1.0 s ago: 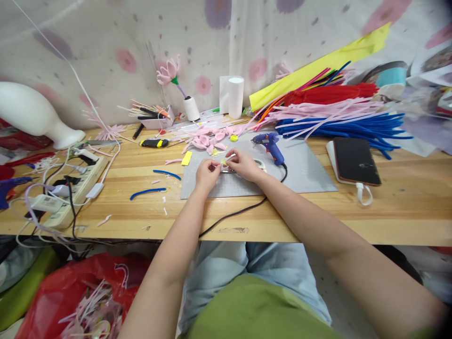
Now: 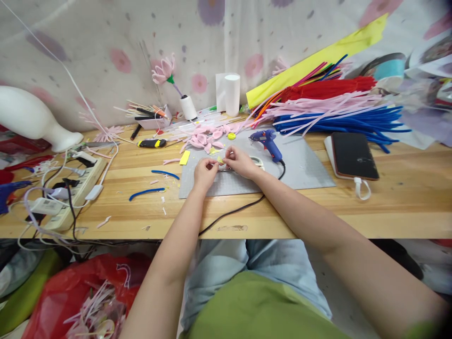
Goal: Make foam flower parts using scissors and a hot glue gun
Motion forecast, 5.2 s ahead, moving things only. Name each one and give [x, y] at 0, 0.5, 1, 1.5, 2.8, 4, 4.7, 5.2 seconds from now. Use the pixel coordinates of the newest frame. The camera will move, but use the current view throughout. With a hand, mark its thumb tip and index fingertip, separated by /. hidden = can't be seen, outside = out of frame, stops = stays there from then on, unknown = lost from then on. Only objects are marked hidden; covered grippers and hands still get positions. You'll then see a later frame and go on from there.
left hand: [218, 163]/[218, 164] [218, 163]/[218, 164] [217, 161]/[218, 161] [217, 163]/[218, 162] [216, 161]/[217, 161] [222, 158]/[221, 159] stops
right hand: [223, 161]/[227, 157] [223, 161]/[227, 158] [222, 161]/[227, 157] [220, 162]/[223, 153] [231, 150]/[232, 145] [225, 160]/[225, 151] stops

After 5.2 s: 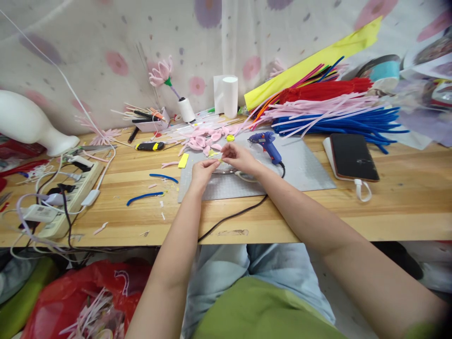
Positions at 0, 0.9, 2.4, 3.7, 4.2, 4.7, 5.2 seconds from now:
left hand: [223, 162]/[220, 161] [222, 161]/[220, 160] [196, 149]/[208, 154] [215, 156]/[214, 156] [215, 157]/[215, 157] [217, 158]/[217, 159] [219, 159]/[218, 161]

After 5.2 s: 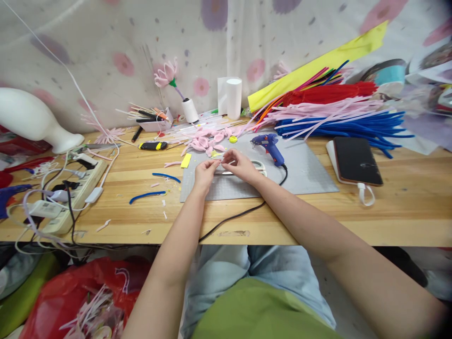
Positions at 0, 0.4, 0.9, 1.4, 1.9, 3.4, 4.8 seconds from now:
white-handled scissors: [232, 173] [232, 173] [232, 173] [232, 173] [232, 173] [241, 172] [237, 167]
small yellow foam piece: [219, 162] [220, 162] [220, 162] [197, 156] [197, 156] [217, 167] [212, 165]
left hand: [222, 159]/[220, 161] [222, 160]/[223, 160] [223, 161]/[220, 162] [199, 156]/[197, 155] [200, 155]/[197, 157] [219, 164]/[215, 165] [216, 166]/[213, 165]
right hand: [222, 165]/[225, 159] [222, 168]/[223, 160] [226, 164]/[226, 157] [244, 158]/[241, 159] [242, 159]/[235, 161] [247, 175]/[245, 170] [237, 175]/[244, 165]

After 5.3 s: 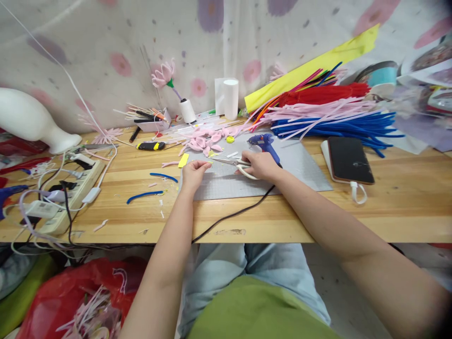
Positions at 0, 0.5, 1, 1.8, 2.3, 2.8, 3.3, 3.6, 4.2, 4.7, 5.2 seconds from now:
white-handled scissors: [236, 163] [241, 172] [232, 170] stops
small yellow foam piece: [210, 164] [181, 157] [207, 157] [213, 158] [212, 155] [219, 158] [217, 154] [225, 153] [222, 159] [200, 152] [226, 155]
left hand: [211, 163]/[209, 164] [174, 153]/[176, 154] [202, 154]/[203, 157] [208, 157]/[211, 157] [210, 154]/[212, 155] [218, 158]/[221, 155] [218, 152]/[213, 154] [226, 153]/[225, 152] [222, 160]/[222, 159] [202, 149]/[200, 150] [227, 154]/[226, 154]
right hand: [236, 170]/[243, 163] [243, 178]/[242, 168] [240, 163]/[238, 161] [240, 160]/[237, 160] [239, 159]/[237, 159] [220, 162]/[224, 155] [223, 156]/[231, 151] [224, 158]/[228, 151] [226, 152]/[233, 145] [229, 150]/[238, 146] [227, 151]/[237, 150]

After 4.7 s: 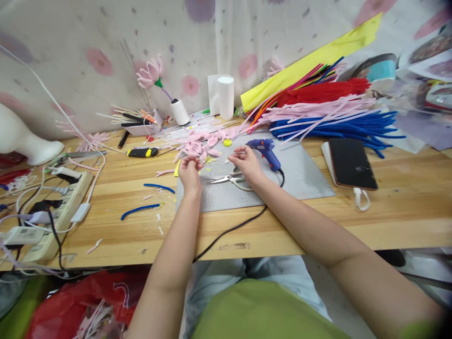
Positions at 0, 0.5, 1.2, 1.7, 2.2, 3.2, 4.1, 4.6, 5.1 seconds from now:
small yellow foam piece: [197, 161] [224, 163] [219, 165] [219, 165] [220, 164] [215, 164] [213, 164] [213, 164] [210, 162]
left hand: [199, 158]/[197, 159] [225, 162]/[225, 161] [220, 162]/[218, 164] [221, 163]/[220, 165] [222, 164]/[220, 163] [218, 170]/[219, 166] [218, 166]/[217, 165] [217, 167]/[217, 166] [213, 163]/[212, 162]
right hand: [228, 157]/[236, 152] [226, 159]/[236, 157] [221, 166]/[227, 160] [221, 165]/[229, 159] [221, 164]/[231, 158] [223, 164]/[215, 157] [216, 165]/[219, 156] stops

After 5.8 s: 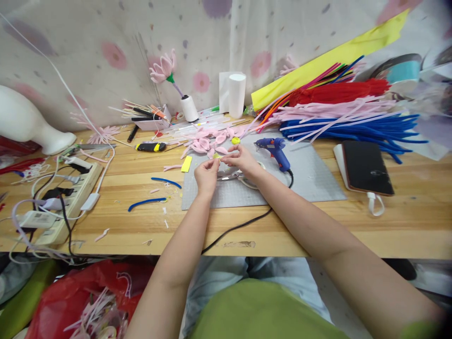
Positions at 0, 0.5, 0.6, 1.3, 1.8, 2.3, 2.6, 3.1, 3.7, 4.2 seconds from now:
blue hot glue gun: [275, 149] [275, 149] [275, 149] [253, 158] [249, 161] [249, 161] [250, 160] [257, 155] [253, 159] [252, 159]
right hand: [222, 160]/[229, 151] [292, 169]/[292, 172] [290, 160]/[289, 157] [245, 168]/[249, 168] [242, 171]/[243, 171] [243, 171]/[244, 169] [243, 170]/[244, 169] [248, 166]/[247, 164] [245, 170]/[245, 168] [245, 170]/[245, 168]

